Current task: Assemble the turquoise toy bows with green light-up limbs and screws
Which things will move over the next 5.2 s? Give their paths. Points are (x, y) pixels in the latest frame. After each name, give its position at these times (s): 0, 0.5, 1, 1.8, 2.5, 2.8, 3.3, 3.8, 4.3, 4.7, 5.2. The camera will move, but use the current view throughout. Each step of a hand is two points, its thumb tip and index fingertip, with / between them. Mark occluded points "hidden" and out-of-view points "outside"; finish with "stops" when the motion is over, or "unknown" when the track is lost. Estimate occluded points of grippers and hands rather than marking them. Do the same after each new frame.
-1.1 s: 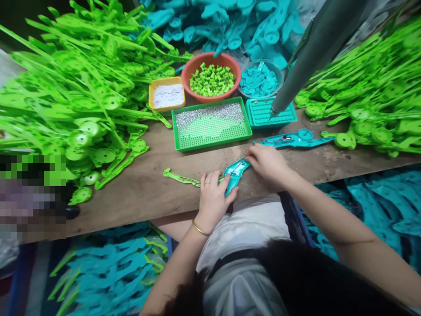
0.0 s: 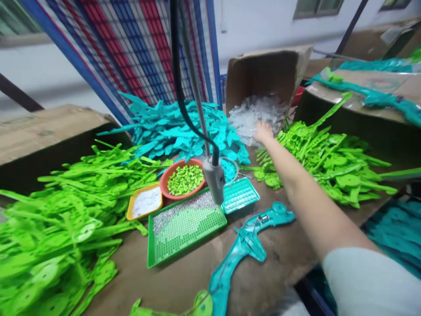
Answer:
green limb base half: (176, 312) (176, 312) (176, 312) outside outside outside stops
green limb half with round end: hidden hidden hidden hidden hidden (44, 289) outside outside (84, 215) hidden hidden
green limb cover half: hidden hidden hidden hidden hidden hidden hidden hidden hidden (26, 226) (128, 302)

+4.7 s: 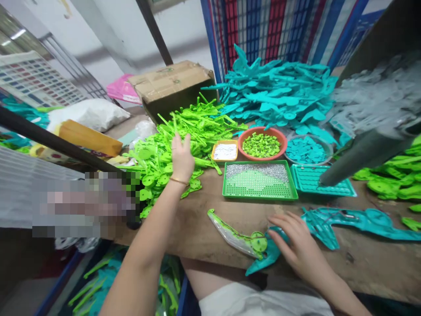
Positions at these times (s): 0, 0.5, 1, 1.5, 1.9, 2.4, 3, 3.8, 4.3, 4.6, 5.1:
turquoise bow body: (319, 223) (319, 223) (319, 223) (319, 223) (319, 223) (319, 223) (319, 223) (319, 223) (320, 218) (324, 217) (328, 220)
green limb base half: (237, 233) (237, 233) (231, 225) (227, 228) (230, 228) (228, 228) (221, 229) (221, 231) (216, 241) (215, 246) (215, 248)
green limb cover half: (176, 130) (228, 197) (231, 213) (227, 224) (229, 224) (227, 225) (222, 225) (221, 227) (221, 235) (220, 239) (220, 241)
left hand: (188, 152)/(191, 138) (241, 243)/(210, 228) (213, 215)/(212, 208) (215, 217)/(211, 210) (215, 218)/(210, 210) (216, 217)/(209, 209) (220, 221)/(207, 212) (216, 222)/(213, 219) (235, 243)/(232, 237) (234, 247)/(232, 238) (241, 251)/(238, 243)
right hand: (268, 229)/(264, 218) (238, 231)/(229, 213) (250, 235)/(245, 223) (248, 244)/(243, 232) (251, 245)/(247, 234) (249, 248)/(244, 234) (228, 237)/(240, 235) (217, 229)/(222, 235) (237, 247)/(239, 247) (240, 255)/(241, 245) (245, 256)/(249, 247)

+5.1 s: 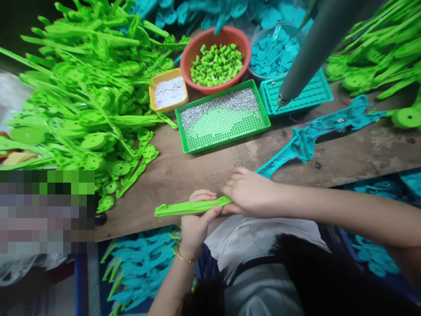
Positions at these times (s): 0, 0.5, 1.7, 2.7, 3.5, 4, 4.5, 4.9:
turquoise bow body: (303, 143) (305, 143) (314, 146) (316, 146) (273, 167) (245, 176) (226, 183) (238, 176)
green limb base half: (194, 211) (194, 209) (196, 215) (203, 216) (183, 195) (166, 202) (162, 204) (160, 203)
clear plastic limb insert: hidden hidden hidden hidden (180, 202) (163, 208) (160, 211) (158, 209)
green limb cover half: (194, 206) (194, 206) (195, 214) (202, 214) (188, 194) (169, 201) (161, 209) (156, 209)
left hand: (219, 206)/(214, 200) (223, 205)/(216, 197) (222, 210)/(215, 205) (210, 219)/(206, 211) (222, 210)/(219, 210) (182, 216)/(177, 217) (218, 194)/(214, 184) (217, 194)/(213, 185)
right hand: (224, 208)/(228, 197) (229, 206)/(232, 199) (224, 212)/(228, 207) (232, 212)/(234, 197) (271, 173)/(263, 153) (342, 134)/(335, 132) (220, 180)/(223, 178) (248, 187)/(248, 180)

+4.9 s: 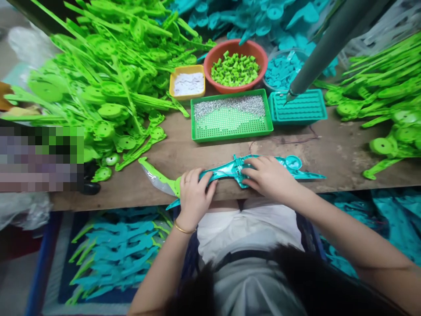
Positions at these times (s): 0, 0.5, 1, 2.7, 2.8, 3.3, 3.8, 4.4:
turquoise bow body: (237, 169) (233, 172) (241, 173) (251, 179) (248, 166) stops
green limb base half: (161, 179) (162, 174) (164, 177) (169, 170) hidden hidden hidden (166, 172)
green limb cover half: (162, 177) (163, 172) (167, 174) (184, 170) stops
green limb base half: hidden hidden hidden hidden hidden outside (414, 137) (325, 166)
thin red and black LED wire: (299, 140) (299, 140) (299, 140) (346, 244) (324, 227) (305, 228) (290, 228) (276, 221)
left hand: (214, 182)/(212, 173) (214, 183)/(213, 175) (227, 184)/(227, 174) (243, 177)/(256, 168) (293, 172)/(308, 165) (405, 113)/outside (373, 165)/(380, 141) (301, 186)/(309, 170)
right hand: (244, 180)/(245, 175) (233, 176)/(234, 175) (264, 165)/(265, 159) outside outside (322, 212)/(318, 212) (332, 201)/(329, 200) (334, 182)/(325, 182)

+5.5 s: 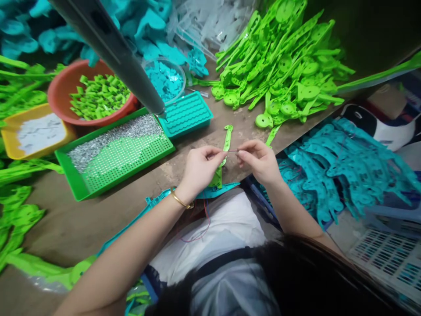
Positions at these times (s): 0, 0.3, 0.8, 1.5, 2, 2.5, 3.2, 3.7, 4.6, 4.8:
green limb base half: (224, 154) (224, 154) (226, 146) (226, 146) (226, 145) (223, 155) (224, 150) (222, 151) (219, 153) (219, 152)
thin red and black LED wire: (205, 219) (208, 215) (205, 225) (208, 226) (205, 227) (205, 224) (206, 223) (205, 223) (198, 229) (198, 229)
left hand: (227, 153)/(225, 157) (225, 147)/(223, 149) (225, 156)/(225, 157) (225, 160)/(225, 159) (224, 160)/(224, 159) (220, 158)/(221, 157) (220, 160)/(223, 160) (218, 161)/(221, 162) (214, 171)/(214, 167) (213, 170)/(214, 166)
right hand: (239, 153)/(237, 149) (240, 144)/(238, 140) (228, 138)/(229, 140) (228, 140)/(227, 143) (236, 149)/(226, 141) (225, 153)/(223, 153) (225, 160)/(223, 160) (224, 160)/(223, 160) (220, 164)/(217, 164) (220, 164)/(217, 164)

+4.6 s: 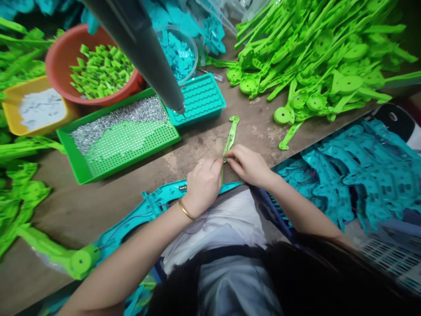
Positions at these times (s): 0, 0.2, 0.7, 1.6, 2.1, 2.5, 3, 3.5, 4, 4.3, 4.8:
green limb base half: (228, 147) (228, 147) (228, 148) (227, 146) (231, 151) (231, 150) (242, 149) (240, 153) stops
thin red and black LED wire: (199, 226) (199, 226) (198, 225) (197, 221) (202, 223) (202, 223) (208, 219) (210, 223) (224, 167) (225, 166) (209, 175)
left hand: (220, 167)/(221, 163) (220, 167)/(221, 161) (220, 167)/(222, 162) (220, 169)/(222, 166) (222, 173)/(224, 168) (222, 173)/(224, 168) (231, 172)/(234, 167) (227, 174)/(229, 169) (218, 177)/(227, 169) (220, 178)/(226, 170) (197, 188)/(205, 177)
right hand: (228, 160)/(225, 159) (228, 160)/(225, 159) (228, 158)/(227, 160) (235, 160)/(227, 157) (233, 153)/(230, 153) (238, 154)/(232, 150) (246, 151)/(244, 150) (248, 152)/(243, 148) (234, 166)/(234, 164) (232, 167)/(233, 164) (229, 166)/(230, 162)

